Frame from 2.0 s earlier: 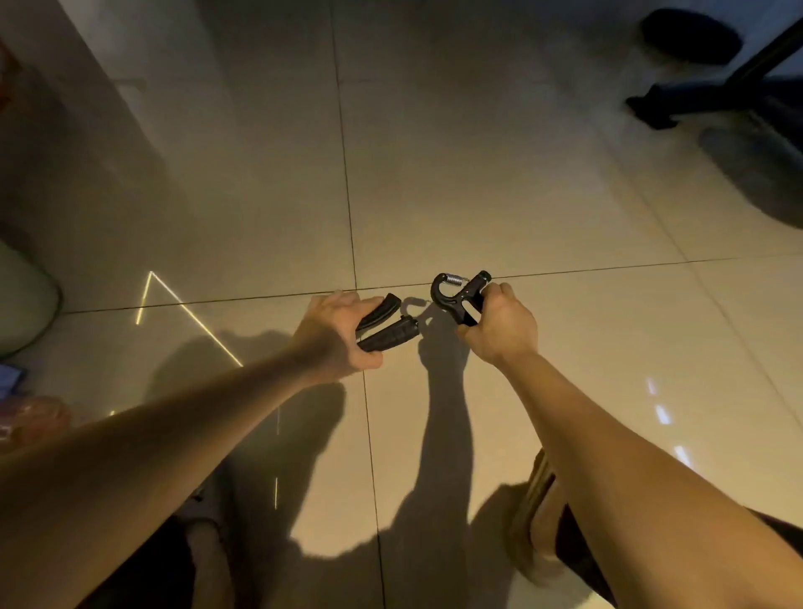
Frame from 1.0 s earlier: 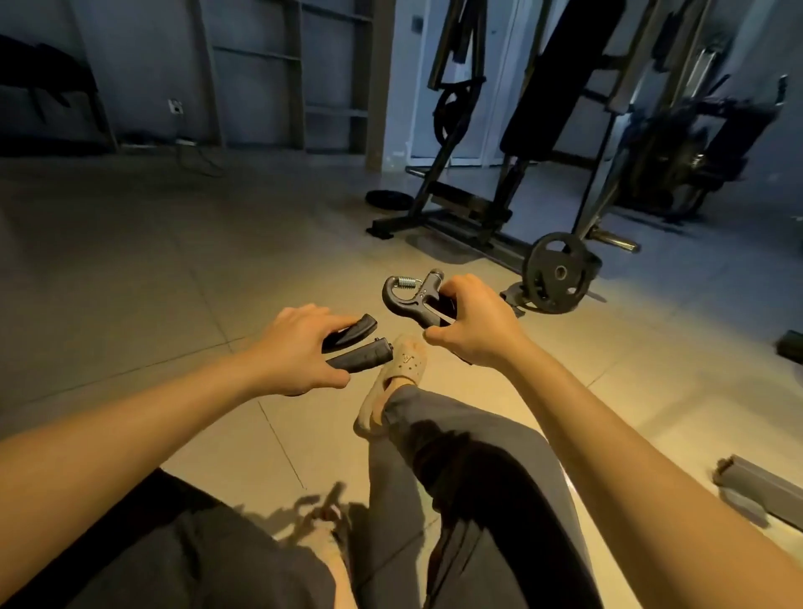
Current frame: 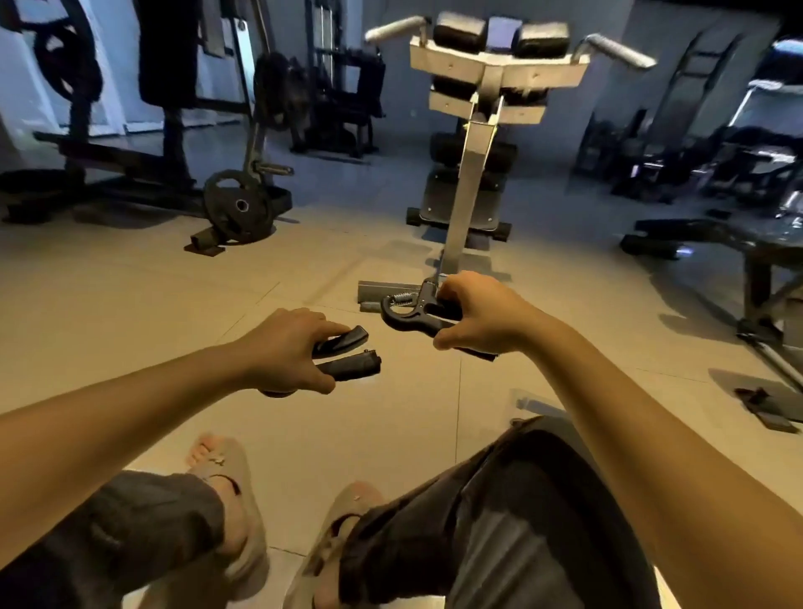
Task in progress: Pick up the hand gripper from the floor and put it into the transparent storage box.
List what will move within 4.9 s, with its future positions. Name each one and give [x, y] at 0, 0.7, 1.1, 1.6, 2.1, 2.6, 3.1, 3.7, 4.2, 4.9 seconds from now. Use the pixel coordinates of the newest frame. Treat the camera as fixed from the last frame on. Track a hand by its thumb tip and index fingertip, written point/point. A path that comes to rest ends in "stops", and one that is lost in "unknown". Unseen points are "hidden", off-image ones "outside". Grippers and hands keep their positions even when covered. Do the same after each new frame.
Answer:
black hand gripper: [423, 313] [619, 400] [605, 424] [539, 500] [531, 522] [530, 524] [536, 527] stops
black hand gripper: [335, 357] [511, 425] [509, 425] [500, 430] [484, 422] [495, 429] [514, 421] [547, 400] [552, 439] [544, 466]
left hand: [342, 378]/[354, 323] [531, 450]/[534, 394] [527, 444]/[529, 399] [508, 445]/[508, 420] [492, 438]/[494, 415] [502, 444]/[510, 423] [517, 436]/[525, 415] [544, 417]/[547, 365] [522, 448]/[514, 410] [513, 473]/[508, 414]
right hand: [431, 341]/[436, 307] [634, 434]/[639, 396] [622, 453]/[628, 419] [556, 519]/[554, 484] [543, 532]/[539, 501] [547, 534]/[540, 503] [544, 416]/[544, 413] [559, 418]/[560, 382] [577, 463]/[582, 435] [571, 485]/[574, 460]

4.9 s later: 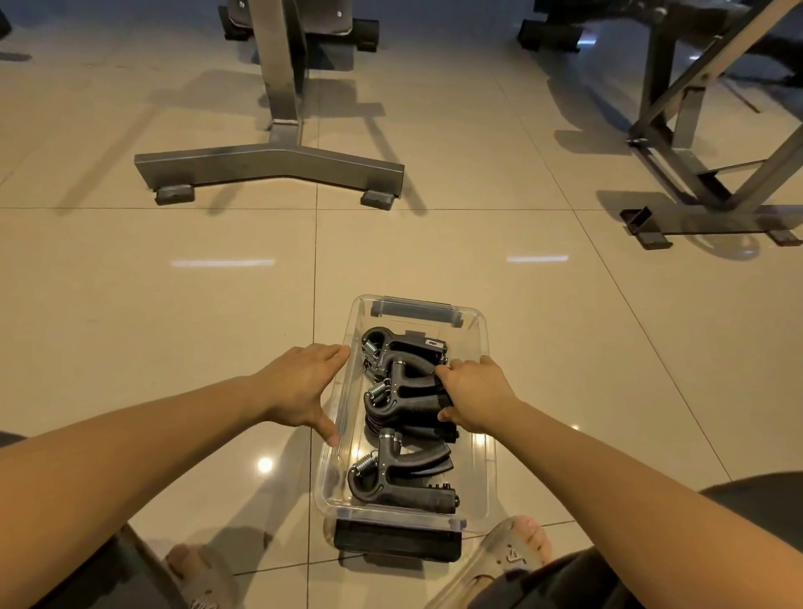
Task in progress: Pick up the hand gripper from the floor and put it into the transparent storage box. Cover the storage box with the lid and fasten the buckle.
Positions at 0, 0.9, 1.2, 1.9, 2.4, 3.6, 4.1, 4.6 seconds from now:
transparent storage box: [406, 424] [406, 424] [406, 424] [406, 424] [406, 424] [406, 424] [406, 424] [378, 407]
clear lid with black handle: hidden outside outside outside outside [389, 422] [406, 418] [384, 384]
left hand: [347, 446]/[350, 344] [635, 572]/[622, 494] outside/[678, 600] outside [748, 590]/[733, 532] [346, 377]/[336, 358] [349, 399]/[341, 356] [331, 342]/[335, 307]
right hand: [438, 410]/[444, 373] [798, 603]/outside outside outside outside [389, 388]/[405, 371] [393, 395]/[422, 392] [449, 319]/[453, 312]

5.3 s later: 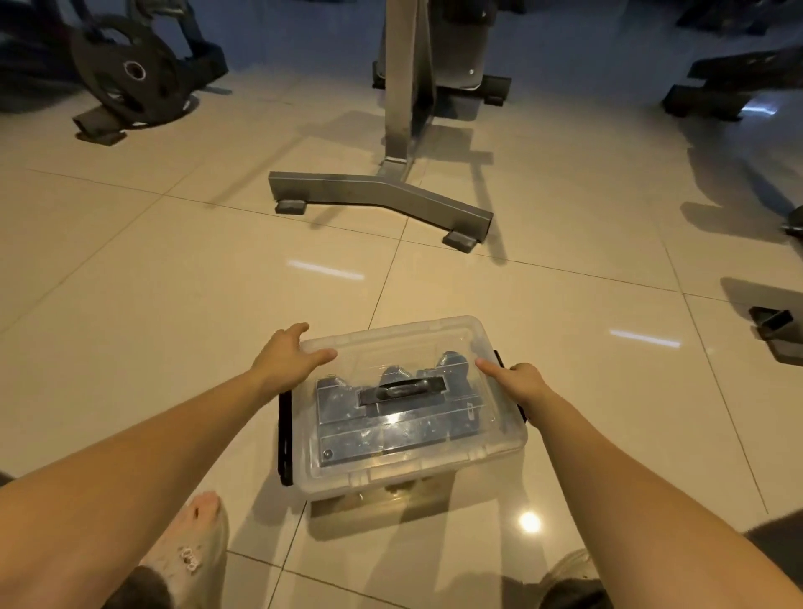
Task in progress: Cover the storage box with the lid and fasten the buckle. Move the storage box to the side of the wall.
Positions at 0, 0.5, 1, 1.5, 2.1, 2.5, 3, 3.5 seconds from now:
transparent storage box: [399, 424] [404, 415] [403, 412] [397, 412] [14, 475] outside outside outside
clear lid with black handle: [401, 399] [402, 396] [403, 394] [395, 394] outside outside outside outside
left hand: [336, 348]/[305, 323] [316, 420]/[301, 413] [308, 417]/[296, 415] [304, 424]/[294, 414] outside outside unknown
right hand: [475, 359]/[499, 382] [486, 372]/[498, 379] [491, 373]/[498, 380] [483, 373]/[489, 374] [98, 318]/[115, 298] outside outside outside

